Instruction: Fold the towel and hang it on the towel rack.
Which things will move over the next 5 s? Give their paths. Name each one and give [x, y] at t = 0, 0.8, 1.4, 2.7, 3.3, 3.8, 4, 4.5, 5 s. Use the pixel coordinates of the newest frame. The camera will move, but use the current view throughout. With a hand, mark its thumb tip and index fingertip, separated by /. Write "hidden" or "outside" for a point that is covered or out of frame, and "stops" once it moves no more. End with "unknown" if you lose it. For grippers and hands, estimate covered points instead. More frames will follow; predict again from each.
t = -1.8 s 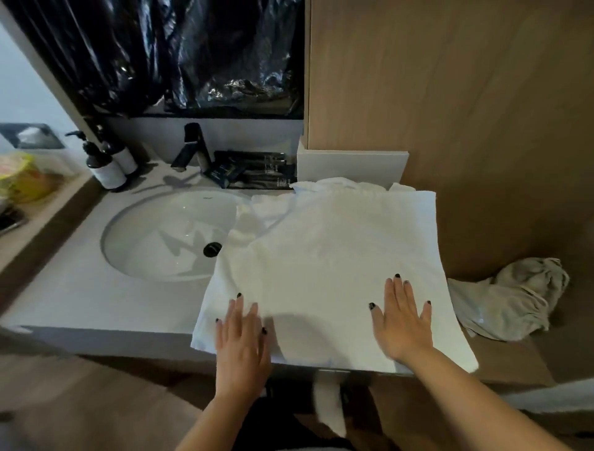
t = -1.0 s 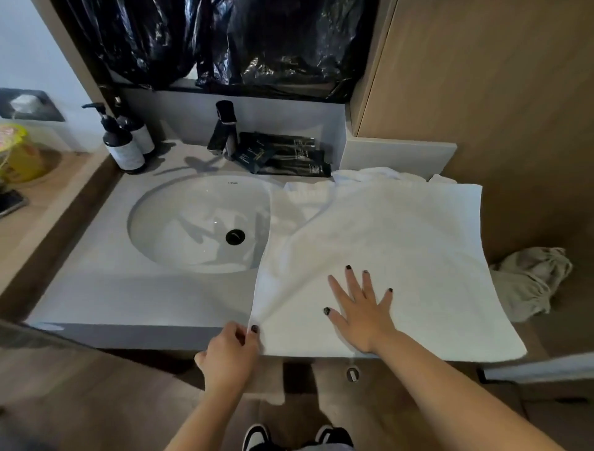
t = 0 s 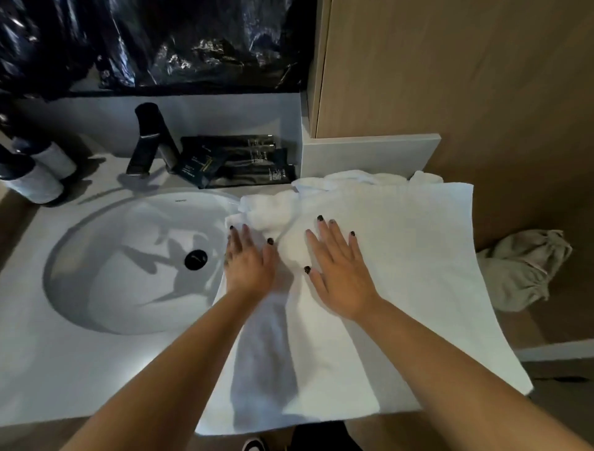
white towel: [362, 293] [349, 296] [345, 294] [345, 304] [338, 322] [366, 325] [370, 309] [382, 256] outside
left hand: [267, 242]/[241, 224] [217, 211]/[213, 219] [256, 216]/[250, 217] [205, 333]/[206, 324] [209, 342]/[204, 347] [170, 162]/[173, 198] [119, 89]/[109, 149] [55, 21]/[22, 143] unknown
right hand: [313, 268]/[313, 234] [320, 277]/[313, 243] [369, 213]/[369, 187] [499, 302]/[486, 280] [507, 336]/[507, 339] [578, 178]/[578, 211] outside outside unknown

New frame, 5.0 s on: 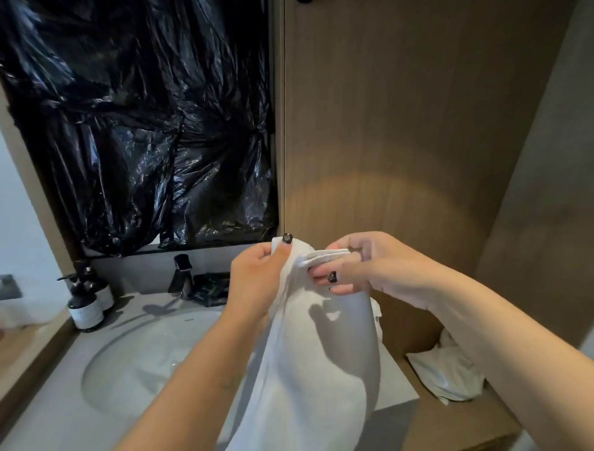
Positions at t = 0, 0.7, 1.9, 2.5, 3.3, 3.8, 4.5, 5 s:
white towel: [316, 358] [317, 377] [338, 318] [325, 304] [317, 327] [305, 333] [325, 331] [344, 320]
left hand: [286, 239]/[284, 264] [294, 277]/[308, 265] [261, 262]/[265, 250] [269, 241]/[282, 225] [268, 257]/[274, 256] [301, 283]/[295, 270] [314, 293]/[309, 278] [320, 336]/[312, 326]
right hand: [328, 273]/[321, 267] [306, 270]/[319, 277] [334, 238]/[341, 238] [356, 237]/[385, 235] [356, 254]/[372, 255] [315, 281]/[320, 277] [318, 263]/[332, 272] [348, 234]/[369, 248]

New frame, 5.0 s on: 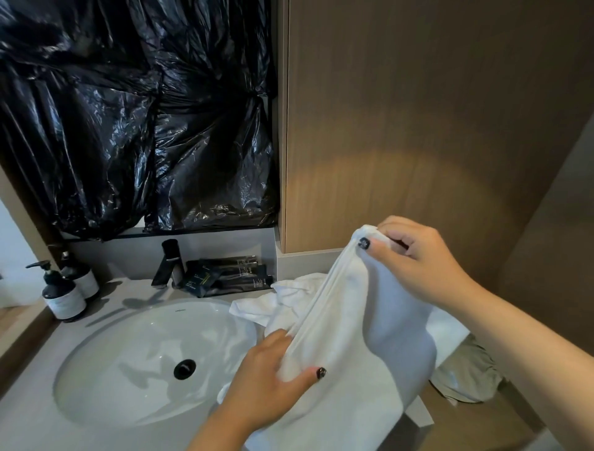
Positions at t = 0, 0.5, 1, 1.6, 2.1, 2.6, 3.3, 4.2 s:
white towel: [353, 353] [380, 365] [396, 377] [412, 380] [382, 369] [366, 395] [326, 391] [327, 377]
left hand: [320, 368]/[311, 349] [281, 400]/[262, 398] [285, 417]/[293, 396] [298, 426]/[293, 417] [294, 354]/[277, 355] [255, 343]/[241, 349] [251, 350]/[229, 322] [233, 416]/[229, 425]
right hand: [364, 239]/[393, 261] [444, 253]/[458, 276] [449, 269]/[462, 293] [462, 273]/[473, 293] [501, 301]/[485, 303] [461, 316]/[446, 326] [382, 326]/[385, 339] [253, 392]/[247, 364]

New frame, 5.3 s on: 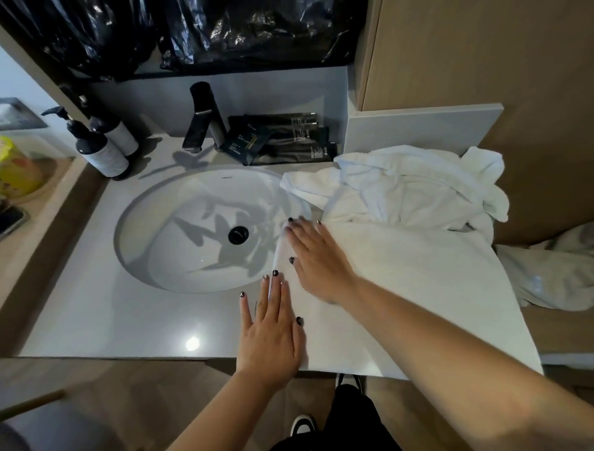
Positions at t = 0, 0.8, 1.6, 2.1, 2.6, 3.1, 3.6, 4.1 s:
white towel: [399, 293] [395, 299] [395, 301] [392, 308] [392, 306] [368, 321] stops
left hand: [297, 320]/[279, 278] [350, 272]/[337, 235] [351, 299]/[339, 258] [277, 350]/[262, 316] [312, 351]/[309, 350] [272, 368]/[271, 371] [244, 366]/[255, 327] [232, 375]/[271, 318]
right hand: [293, 256]/[291, 225] [382, 265]/[397, 232] [430, 284]/[451, 246] [387, 365]/[384, 362] [329, 351]/[333, 343] [445, 370]/[455, 375] [535, 393]/[546, 359] [523, 404]/[475, 335]

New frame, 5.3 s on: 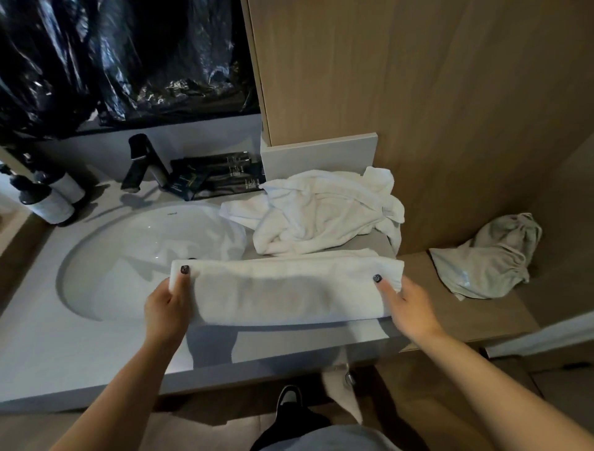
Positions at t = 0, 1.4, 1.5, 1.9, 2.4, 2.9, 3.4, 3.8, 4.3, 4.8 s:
white towel: [290, 291] [288, 281] [286, 280] [293, 282] [288, 284] [290, 284] [294, 300] [460, 360] outside hidden
left hand: [181, 270]/[191, 293] [261, 268]/[241, 248] [266, 270]/[249, 245] [279, 263]/[262, 251] [224, 262]/[228, 266] [297, 273]/[299, 246] [292, 283]/[290, 269] [438, 381]/[415, 327] unknown
right hand: [377, 277]/[372, 272] [291, 274]/[303, 243] [290, 273]/[303, 241] [330, 255]/[346, 232] [351, 251]/[378, 234] [323, 301]/[355, 295] [324, 285]/[329, 283] [520, 356]/[501, 313] unknown

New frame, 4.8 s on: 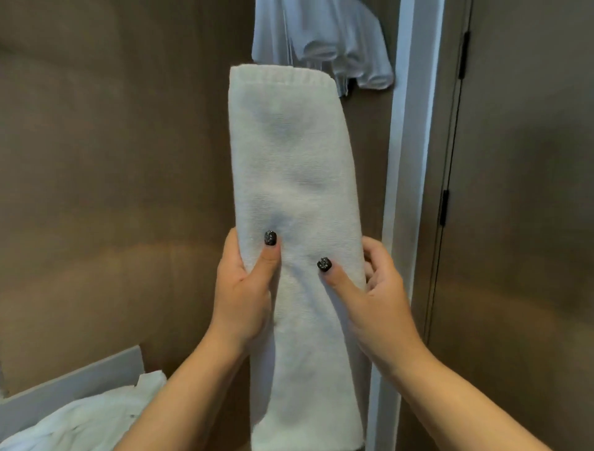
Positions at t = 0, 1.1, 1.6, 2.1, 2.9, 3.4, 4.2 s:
white towel: [299, 260] outside outside outside outside outside outside
left hand: [274, 236]/[270, 217] [255, 15]/outside [256, 21]/outside outside [226, 33]/[228, 21] outside [226, 17]/[227, 16]
right hand: [325, 266]/[336, 238] outside outside outside outside outside [254, 18]/[236, 25]

